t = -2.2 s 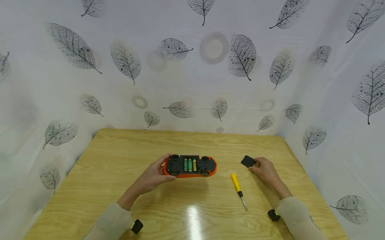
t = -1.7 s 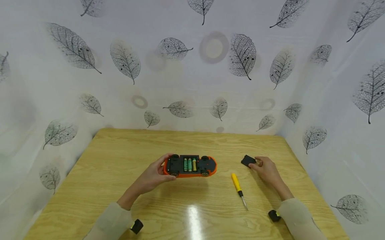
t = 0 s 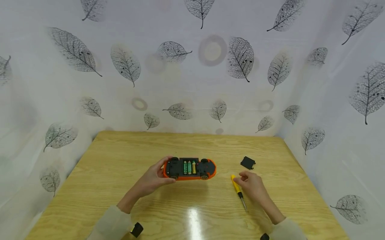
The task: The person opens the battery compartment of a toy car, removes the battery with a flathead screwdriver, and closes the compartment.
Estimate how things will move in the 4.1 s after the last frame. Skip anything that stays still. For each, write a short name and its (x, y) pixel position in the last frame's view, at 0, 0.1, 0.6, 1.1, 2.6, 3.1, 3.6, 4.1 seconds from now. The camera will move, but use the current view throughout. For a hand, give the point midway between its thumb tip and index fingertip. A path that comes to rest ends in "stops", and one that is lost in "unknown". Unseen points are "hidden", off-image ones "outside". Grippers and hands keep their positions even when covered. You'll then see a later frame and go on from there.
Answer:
orange toy car: (189, 169) (190, 169) (190, 169) (190, 169) (192, 169) (194, 170) (195, 171) (197, 173)
yellow-handled screwdriver: (238, 190) (238, 190) (238, 190) (239, 190) (239, 162) (234, 146) (214, 142) (203, 142)
green AA battery: (185, 167) (185, 167) (185, 167) (186, 168) (187, 168) (190, 169) stops
right hand: (236, 178) (236, 179) (234, 182) (234, 183) (237, 152) (233, 138) (215, 136) (203, 136)

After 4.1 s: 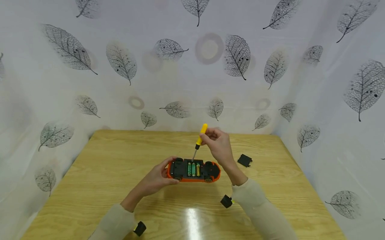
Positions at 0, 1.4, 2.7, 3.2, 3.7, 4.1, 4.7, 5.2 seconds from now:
yellow-handled screwdriver: (200, 140) (196, 143) (205, 151) (204, 153) (203, 157) (206, 160) (208, 166) (208, 171)
right hand: (200, 134) (195, 137) (205, 146) (204, 149) (203, 154) (206, 159) (208, 167) (209, 172)

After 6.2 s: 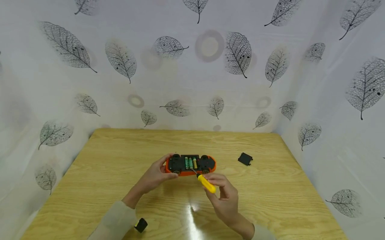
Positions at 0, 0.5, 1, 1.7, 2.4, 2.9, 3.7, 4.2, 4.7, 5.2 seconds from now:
orange toy car: (191, 165) (191, 167) (191, 169) (192, 172) (194, 174) (196, 174) (195, 172) (195, 172) (192, 171) (191, 170)
yellow-handled screwdriver: (204, 181) (209, 172) (213, 160) (211, 158) (209, 154) (208, 148) (207, 143) (208, 142) (225, 137) (239, 144)
green AA battery: (186, 163) (187, 165) (188, 168) (189, 170) (190, 172) (192, 172) (192, 171) (191, 171) (188, 169) (187, 169)
left hand: (176, 165) (176, 166) (176, 169) (178, 170) (180, 172) (181, 172) (180, 172) stops
right hand: (205, 185) (212, 175) (216, 161) (214, 159) (210, 153) (208, 145) (207, 138) (208, 137) (227, 131) (241, 138)

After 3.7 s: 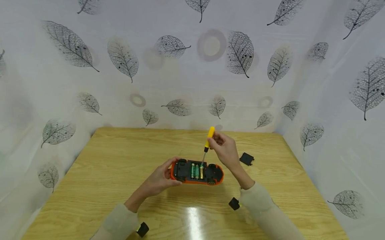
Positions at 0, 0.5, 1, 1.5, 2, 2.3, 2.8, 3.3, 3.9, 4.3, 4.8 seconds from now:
yellow-handled screwdriver: (208, 143) (211, 142) (228, 137) (241, 144) (249, 150) (251, 154) (251, 161) (247, 169) (244, 174) (243, 176) (242, 177)
green AA battery: (193, 171) (192, 170) (190, 169) (188, 168) stops
right hand: (208, 138) (210, 136) (228, 131) (242, 138) (249, 145) (251, 149) (251, 156) (248, 163) (244, 168) stops

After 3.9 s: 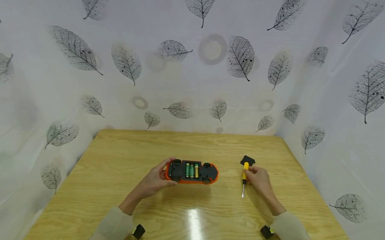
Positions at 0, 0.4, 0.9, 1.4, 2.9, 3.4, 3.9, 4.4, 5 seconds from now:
right hand: (245, 171) (244, 172) (243, 172) (242, 171) (237, 159) (218, 156) (200, 159) (193, 165) (189, 170)

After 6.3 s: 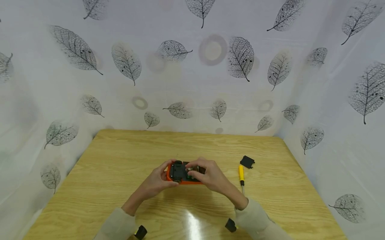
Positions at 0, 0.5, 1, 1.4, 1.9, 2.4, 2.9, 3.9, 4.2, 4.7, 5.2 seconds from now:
green AA battery: (190, 173) (198, 164) (217, 154) (232, 154) (248, 158) (253, 162) (261, 167) (261, 180) (260, 184) stops
right hand: (186, 171) (199, 160) (218, 150) (233, 149) (248, 152) (253, 156) (260, 161) (260, 174) (259, 177) (259, 179) (258, 181)

